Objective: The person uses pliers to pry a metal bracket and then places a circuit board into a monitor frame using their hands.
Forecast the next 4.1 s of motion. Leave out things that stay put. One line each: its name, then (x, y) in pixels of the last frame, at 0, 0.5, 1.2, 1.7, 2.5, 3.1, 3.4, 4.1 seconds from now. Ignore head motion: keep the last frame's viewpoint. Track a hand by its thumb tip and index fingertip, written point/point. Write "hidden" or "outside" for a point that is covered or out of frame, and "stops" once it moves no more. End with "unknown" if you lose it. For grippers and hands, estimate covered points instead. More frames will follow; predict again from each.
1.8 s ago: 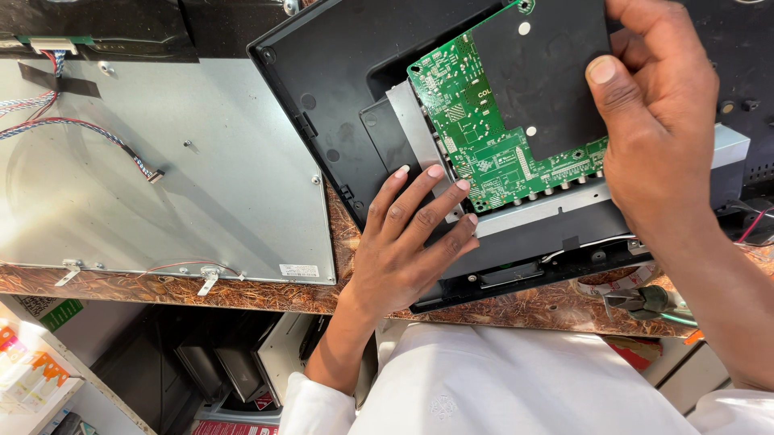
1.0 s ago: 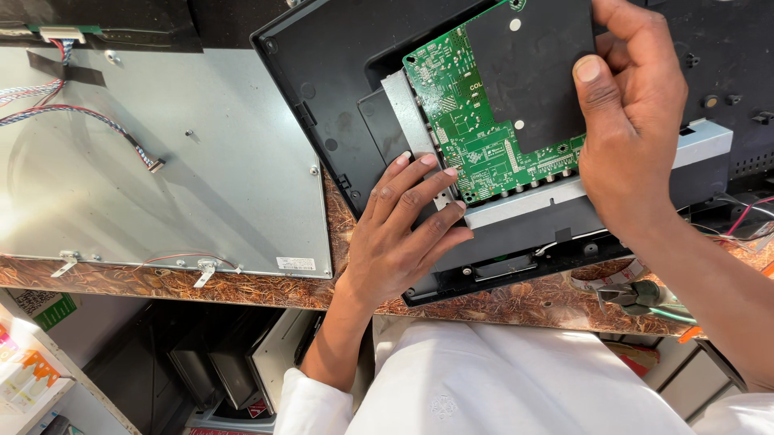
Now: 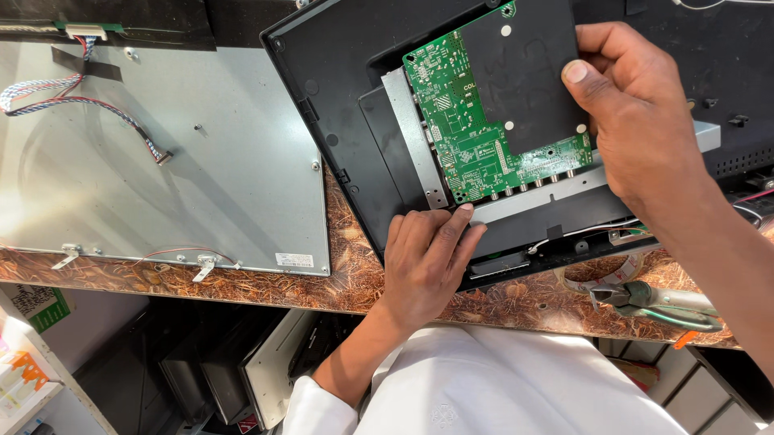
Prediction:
green circuit board with black cover: (498, 99) (505, 99) (506, 95) (501, 93) (485, 60) (482, 59) stops
left hand: (481, 229)/(469, 211) (483, 226)/(468, 202) (481, 228)/(466, 202) (482, 221)/(463, 200) (610, 80)/(585, 94) (602, 125)/(600, 72) (610, 123)/(606, 68) (608, 122)/(604, 68)
right hand: (572, 61)/(552, 36) (575, 62)/(561, 37) (575, 60)/(558, 35) (609, 75)/(601, 37) (568, 197)/(584, 161) (569, 192)/(573, 169) (574, 185)/(582, 175) (574, 188)/(583, 178)

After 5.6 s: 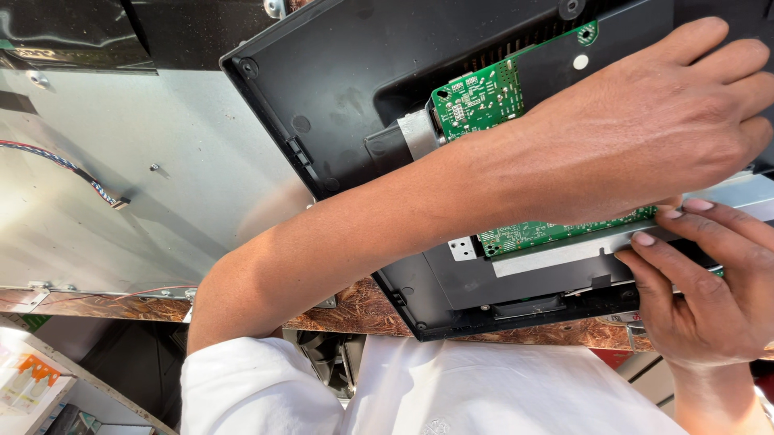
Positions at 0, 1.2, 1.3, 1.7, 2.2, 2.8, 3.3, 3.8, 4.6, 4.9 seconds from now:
green circuit board with black cover: (538, 91) (555, 155) (555, 155) (553, 158) (552, 167) (543, 163) (544, 160) (544, 177) (542, 182) (540, 182)
left hand: (715, 123)/(692, 153) (344, 286)/(323, 237) (367, 281)/(307, 238) (418, 275)/(326, 230) (451, 258)/(390, 212) (404, 304)/(345, 260) (368, 263)/(317, 194) (386, 274)/(314, 204) (440, 283)/(362, 231) (455, 283)/(385, 237)
right hand: (629, 248)/(642, 239) (650, 228)/(728, 146) (640, 200)/(692, 134) (624, 191)/(669, 140) (618, 209)/(662, 154) (603, 204)/(655, 147) (620, 136)/(643, 90) (618, 146)/(640, 124) (621, 149)/(638, 131) (616, 145)/(640, 127)

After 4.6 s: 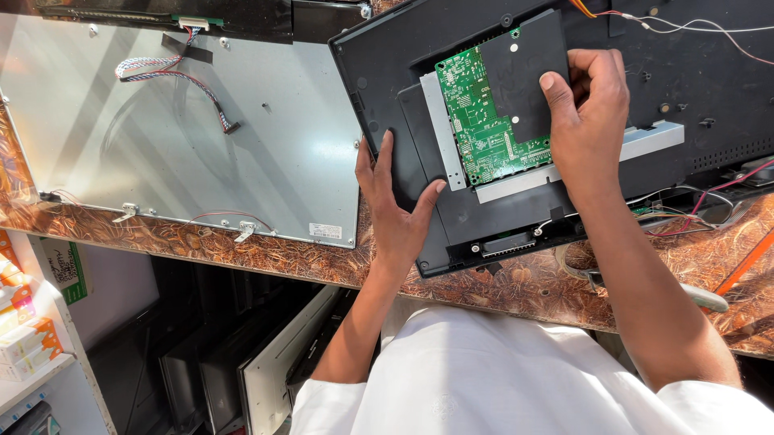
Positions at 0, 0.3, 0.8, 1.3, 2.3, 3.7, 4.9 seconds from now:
left hand: (439, 180)/(390, 137) (450, 184)/(405, 140) (447, 182)/(412, 146) (442, 180)/(411, 147) (496, 125)/(486, 72) (494, 176)/(495, 80) (458, 205)/(465, 177)
right hand: (545, 69)/(560, 72) (543, 69)/(561, 71) (537, 71)/(563, 75) (549, 92)/(560, 73) (507, 205)/(515, 183) (523, 173)/(540, 137) (519, 141)/(549, 108)

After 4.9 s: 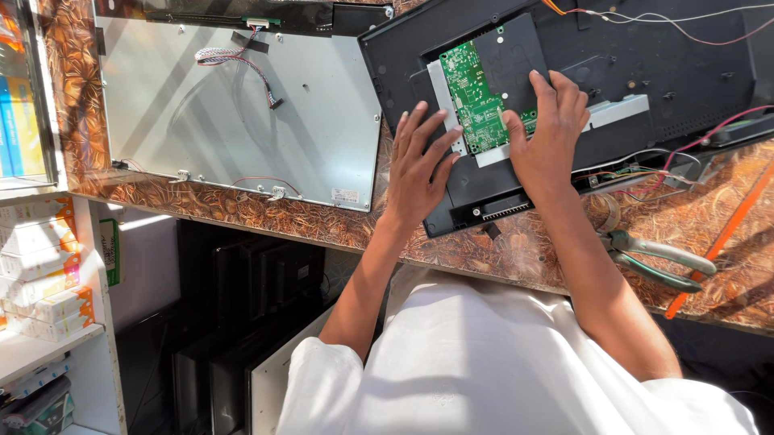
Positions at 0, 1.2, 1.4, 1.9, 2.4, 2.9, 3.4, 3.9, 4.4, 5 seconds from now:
green circuit board with black cover: (493, 87) (502, 90) (503, 82) (504, 72) (503, 80) stops
left hand: (456, 154)/(462, 131) (506, 119)/(495, 48) (504, 115)/(494, 43) (499, 116)/(499, 43) (497, 124)/(498, 50) (496, 122)/(496, 51) (444, 136)/(457, 119) (449, 137)/(459, 124) stops
right hand: (508, 108)/(530, 78) (516, 152)/(532, 140) (515, 151)/(539, 132) (521, 150)/(545, 126) (526, 152)/(537, 133) (501, 98)/(540, 75) (500, 100)/(530, 79) (499, 104)/(527, 83) (497, 102)/(525, 85) (496, 98)/(528, 84)

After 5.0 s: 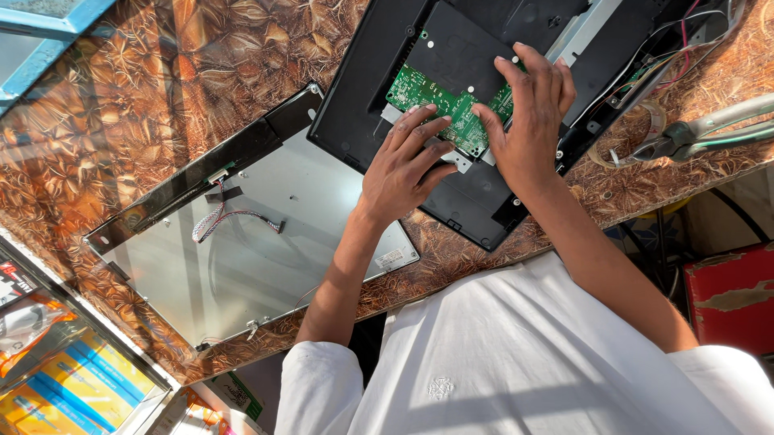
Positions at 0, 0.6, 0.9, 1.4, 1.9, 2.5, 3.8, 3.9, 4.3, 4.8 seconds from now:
left hand: (456, 167)/(455, 146) (360, 119)/(370, 107) (390, 94)/(389, 96) (395, 91)/(389, 99) (392, 91)/(389, 98) (389, 92)/(387, 100) (390, 121)/(385, 97) (392, 130)/(383, 98) (398, 127)/(391, 112) (424, 149)/(407, 117)
right hand: (471, 97)/(494, 65) (472, 97)/(496, 67) (473, 97)/(494, 67) (473, 98)/(492, 72) (474, 100)/(489, 75) (487, 107)/(485, 77) (435, 73)/(476, 26) (429, 73)/(469, 22) (432, 77)/(467, 24) (431, 81)/(468, 31)

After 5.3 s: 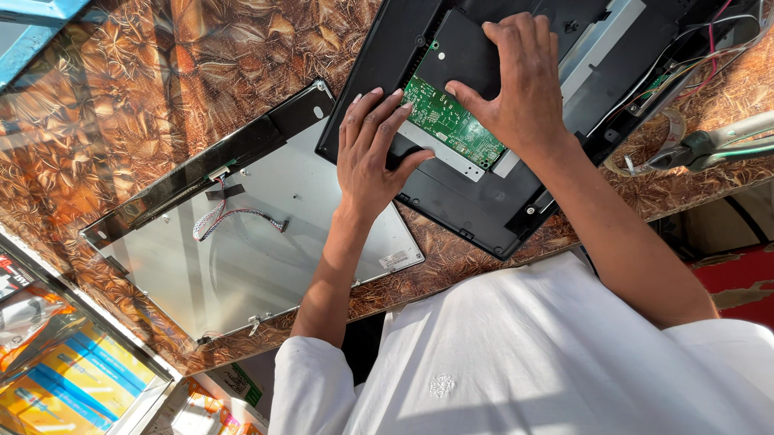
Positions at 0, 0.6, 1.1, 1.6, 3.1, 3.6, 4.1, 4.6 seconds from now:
left hand: (435, 152)/(411, 107) (437, 161)/(409, 130) (397, 148)/(400, 115) (392, 140)/(397, 114) (385, 140)/(396, 128) (388, 141)/(397, 128) (394, 135)/(400, 123) (386, 133)/(398, 122)
right hand: (445, 80)/(484, 30) (440, 91)/(483, 36) (472, 67)/(482, 31) (473, 67)/(480, 26) (453, 69)/(470, 24) (459, 60)/(471, 24) (459, 58)/(471, 25) (468, 49)/(477, 24)

